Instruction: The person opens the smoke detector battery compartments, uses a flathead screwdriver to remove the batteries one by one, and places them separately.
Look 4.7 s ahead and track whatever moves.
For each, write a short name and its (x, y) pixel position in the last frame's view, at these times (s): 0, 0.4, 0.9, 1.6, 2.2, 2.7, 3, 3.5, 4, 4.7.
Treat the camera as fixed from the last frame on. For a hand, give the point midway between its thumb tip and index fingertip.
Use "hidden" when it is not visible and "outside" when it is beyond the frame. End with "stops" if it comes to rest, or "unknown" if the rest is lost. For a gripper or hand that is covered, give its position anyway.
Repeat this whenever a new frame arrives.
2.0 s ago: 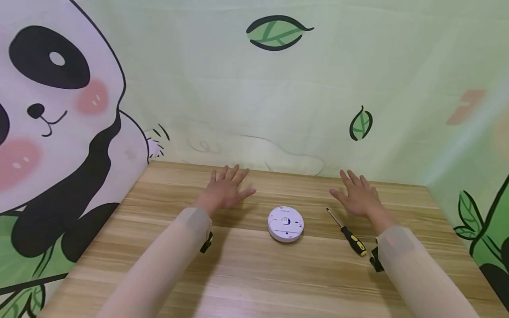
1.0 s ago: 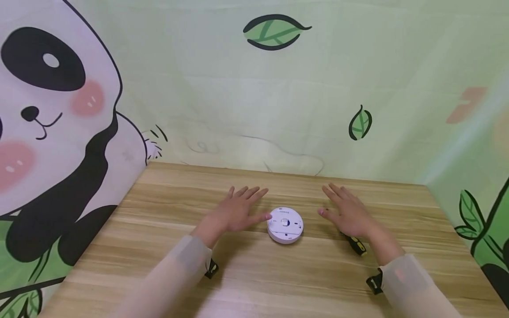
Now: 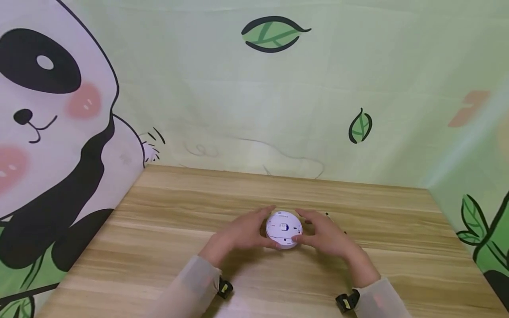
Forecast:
left hand: (274, 220) (273, 222) (277, 226) (278, 226) (278, 226) (280, 224) (279, 224) (281, 227) stops
right hand: (289, 218) (283, 221) (283, 221) (283, 221) (282, 221) (281, 219) (281, 221) (280, 225) stops

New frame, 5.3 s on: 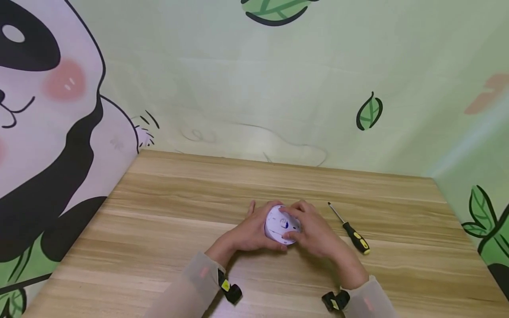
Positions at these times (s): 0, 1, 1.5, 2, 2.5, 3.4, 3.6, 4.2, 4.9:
white plastic cover plate: (283, 223) (284, 225) (283, 225) (285, 226) (285, 227) (287, 224) (287, 221) (285, 212) (288, 208)
right hand: (277, 217) (279, 222) (278, 222) (277, 223) (278, 222) (281, 221) (283, 219) (285, 212) (287, 209)

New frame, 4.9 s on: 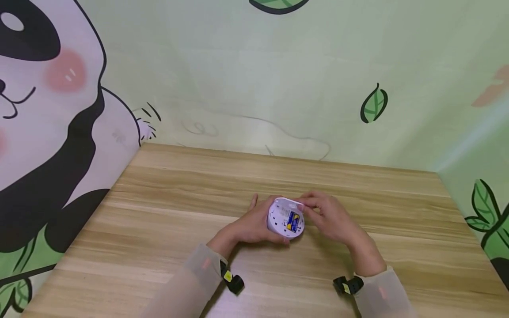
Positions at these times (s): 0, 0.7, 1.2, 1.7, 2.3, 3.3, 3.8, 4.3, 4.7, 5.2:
white plastic cover plate: (290, 202) (310, 196) (317, 202) (319, 208) stops
right hand: (290, 203) (309, 191) (315, 194) (317, 200) (320, 202) (337, 204) (344, 217) (341, 220) (341, 218) (338, 209)

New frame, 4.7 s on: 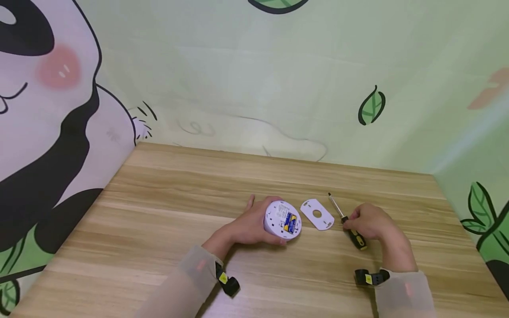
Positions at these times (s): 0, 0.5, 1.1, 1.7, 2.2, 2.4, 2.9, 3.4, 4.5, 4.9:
black and yellow screwdriver: (350, 228) (348, 219) (346, 220) (339, 221) (330, 223) (329, 221) stops
right hand: (337, 220) (335, 211) (331, 211) (326, 217) (320, 220) (318, 218) (318, 218) (316, 220) stops

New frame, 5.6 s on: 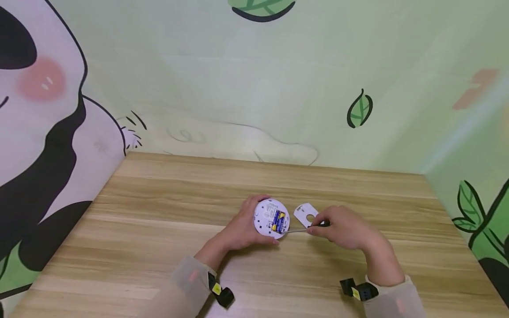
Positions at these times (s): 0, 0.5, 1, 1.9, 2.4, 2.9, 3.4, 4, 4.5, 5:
black and yellow screwdriver: (317, 226) (314, 227) (316, 224) (319, 213) (319, 214) (314, 218) (312, 218) (311, 217) (314, 215) (316, 214)
right hand: (301, 225) (298, 226) (299, 223) (307, 212) (307, 213) (302, 217) stops

